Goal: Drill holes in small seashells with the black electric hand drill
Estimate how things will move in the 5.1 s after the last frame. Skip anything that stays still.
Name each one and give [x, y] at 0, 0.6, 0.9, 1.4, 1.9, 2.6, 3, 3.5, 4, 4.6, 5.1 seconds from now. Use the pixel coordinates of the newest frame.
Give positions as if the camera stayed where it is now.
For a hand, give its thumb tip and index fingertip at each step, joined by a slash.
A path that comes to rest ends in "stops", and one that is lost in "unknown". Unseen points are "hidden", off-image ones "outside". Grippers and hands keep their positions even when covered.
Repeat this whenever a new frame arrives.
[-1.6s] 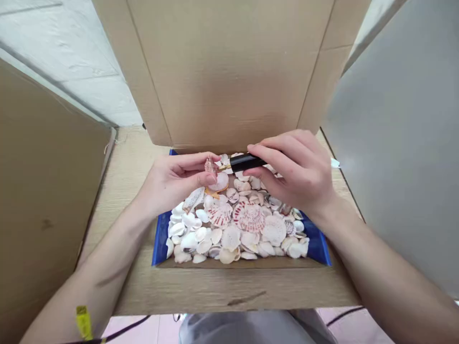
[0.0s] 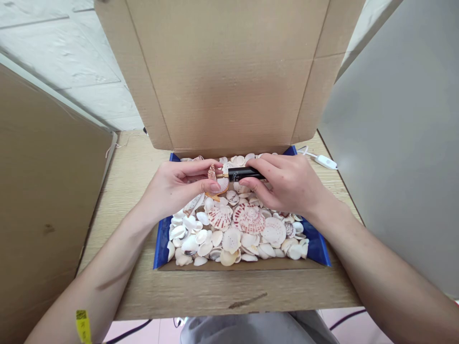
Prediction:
black electric hand drill: [247, 174] [246, 175] [245, 175] [245, 171] [261, 152] [263, 149] [262, 149] [262, 147] [264, 150] [252, 166] [252, 163]
small pink speckled seashell: [212, 175] [212, 173] [214, 174] [215, 171] hidden hidden hidden hidden [251, 191] stops
round white seashell: [274, 231] [274, 231] [274, 231] [274, 231] [274, 231] [274, 231] [276, 225] [280, 214] [202, 168] stops
left hand: [221, 185]/[224, 168] [220, 183]/[222, 165] [222, 184]/[225, 167] [223, 179]/[224, 164] [208, 159]/[217, 156] [259, 210]/[264, 207] [280, 239]/[285, 239] [284, 226]/[300, 217] [205, 161]/[213, 153] [198, 166]/[210, 152] [200, 170]/[211, 155]
right hand: [242, 178]/[248, 170] [238, 182]/[247, 171] [236, 185]/[247, 172] [239, 179]/[248, 166] [253, 156]/[261, 152] [259, 150]/[261, 151] [257, 150]/[260, 152] [259, 148]/[261, 150] [259, 152]/[261, 149] [246, 171]/[253, 164] [248, 168]/[252, 163]

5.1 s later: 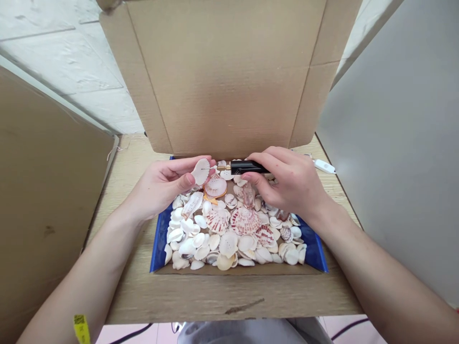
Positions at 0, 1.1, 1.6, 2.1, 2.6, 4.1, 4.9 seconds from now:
black electric hand drill: [250, 167] [251, 162] [251, 168] [250, 165] [251, 165] [243, 174] [242, 173]
round white seashell: [201, 172] [206, 181] [203, 175] [206, 178] [206, 177] [210, 180] [209, 176]
left hand: [198, 173]/[209, 159] [207, 191]/[218, 165] [208, 184]/[214, 157] [212, 189]/[219, 161] [213, 188]/[219, 160] [219, 194]/[223, 165] [215, 185]/[219, 163]
right hand: [245, 172]/[249, 166] [256, 162]/[247, 157] [246, 171]/[251, 165] [255, 165]/[245, 158] [245, 169]/[249, 153] [236, 182]/[249, 172] [236, 182]/[248, 171]

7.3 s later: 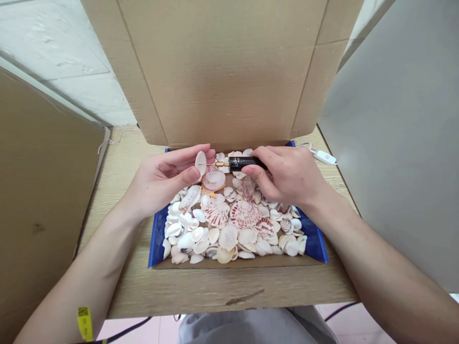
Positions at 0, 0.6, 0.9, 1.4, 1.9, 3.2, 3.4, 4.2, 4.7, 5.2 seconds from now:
black electric hand drill: [248, 163] [246, 159] [247, 160] [242, 165] [240, 164] [239, 164] [240, 163] [246, 156] [248, 151] [249, 150]
round white seashell: [201, 164] [207, 172] [204, 169] [205, 169] [204, 171] [206, 163] [204, 162] [193, 155] [198, 162] [202, 165]
left hand: [206, 170]/[209, 148] [213, 176]/[220, 159] [213, 176]/[214, 154] [212, 176]/[216, 155] [214, 182]/[217, 157] [211, 174]/[214, 149] [207, 174]/[212, 147] [196, 162]/[200, 137] [201, 171]/[207, 145] [209, 178]/[213, 148]
right hand: [243, 166]/[254, 165] [251, 157]/[247, 151] [239, 168]/[252, 158] [236, 174]/[250, 164] [237, 176]/[247, 159] [234, 176]/[248, 161] [235, 174]/[248, 160] [240, 163]/[254, 158] [248, 157]/[250, 145] [249, 153]/[250, 141]

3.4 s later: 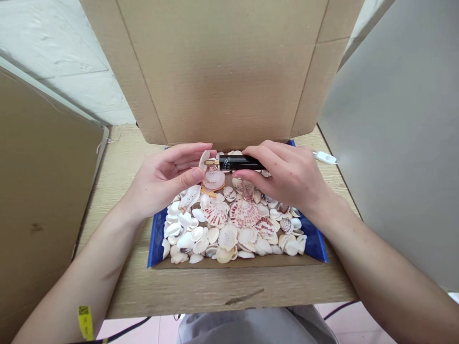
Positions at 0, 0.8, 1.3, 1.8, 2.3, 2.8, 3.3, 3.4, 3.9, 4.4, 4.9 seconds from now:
black electric hand drill: [240, 162] [246, 155] [248, 151] [249, 149] [246, 160] [243, 157] [240, 167] [240, 167] [240, 167] [245, 164] [246, 162]
round white seashell: [204, 161] [192, 154] [198, 162] [202, 164] [204, 165] [204, 169] [206, 173] [206, 172] [207, 171] [202, 161] [197, 159]
left hand: [207, 173]/[212, 147] [196, 161]/[200, 136] [200, 170]/[207, 145] [208, 178]/[212, 147] [210, 178]/[214, 149] [212, 183]/[216, 154] [214, 189]/[218, 158] [214, 188]/[218, 157] [216, 188]/[220, 158] [209, 173]/[210, 146] [199, 163]/[206, 143]
right hand: [235, 173]/[248, 160] [240, 162]/[254, 157] [248, 156]/[250, 144] [249, 152]/[250, 141] [240, 165]/[252, 161] [245, 160]/[246, 149] [235, 176]/[247, 163] [235, 176]/[247, 163] [237, 175]/[237, 156] [241, 169]/[245, 162] [241, 169]/[246, 161]

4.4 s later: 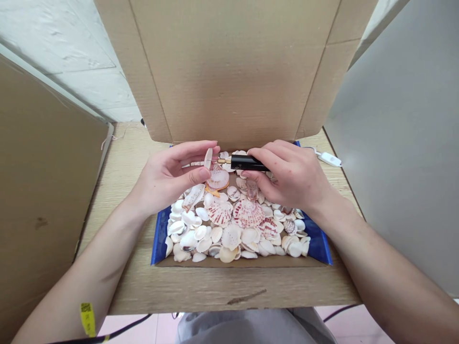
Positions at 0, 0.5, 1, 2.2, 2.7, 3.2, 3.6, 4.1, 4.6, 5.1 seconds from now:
round white seashell: [208, 160] [203, 157] [206, 162] [208, 166] [209, 165] [208, 166] [210, 166] [210, 166] [211, 170] [210, 166]
left hand: [215, 171]/[216, 144] [205, 161]/[212, 142] [208, 168]/[216, 147] [213, 171]/[222, 152] [215, 176]/[219, 153] [216, 177]/[220, 156] [219, 179]/[221, 157] [214, 171]/[222, 153] [219, 190]/[225, 155] [217, 180]/[221, 153]
right hand: [246, 169]/[250, 161] [246, 168]/[252, 161] [252, 161]/[248, 147] [256, 157]/[253, 147] [247, 167]/[252, 148] [251, 166]/[255, 151] [247, 173]/[254, 161] [247, 169]/[249, 154] [241, 177]/[247, 160] [240, 176]/[249, 162]

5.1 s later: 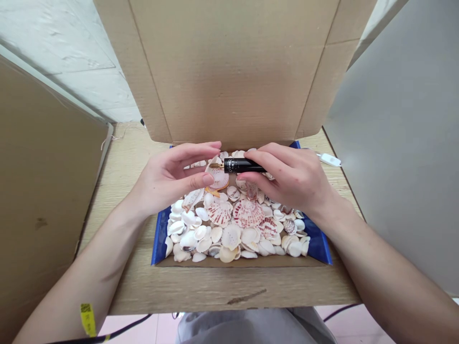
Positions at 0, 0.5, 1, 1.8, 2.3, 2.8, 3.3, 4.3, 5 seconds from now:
black electric hand drill: [244, 165] [249, 160] [256, 150] [257, 146] [260, 147] [254, 154] [255, 153] [253, 158] [253, 159]
round white seashell: [210, 166] [206, 161] [199, 155] [204, 159] [202, 157] [203, 158] stops
left hand: [217, 180]/[220, 153] [215, 178]/[216, 144] [204, 162]/[209, 139] [209, 164]/[213, 142] [206, 157]/[212, 140] [200, 155]/[210, 137] [207, 160]/[216, 143] [206, 160]/[212, 141] [204, 160]/[211, 142]
right hand: [240, 176]/[249, 162] [244, 169]/[250, 157] [250, 158]/[258, 147] [259, 154]/[258, 137] [257, 155]/[257, 135] [248, 162]/[253, 145] [256, 154]/[256, 146] [244, 169]/[253, 154] [244, 169]/[255, 155]

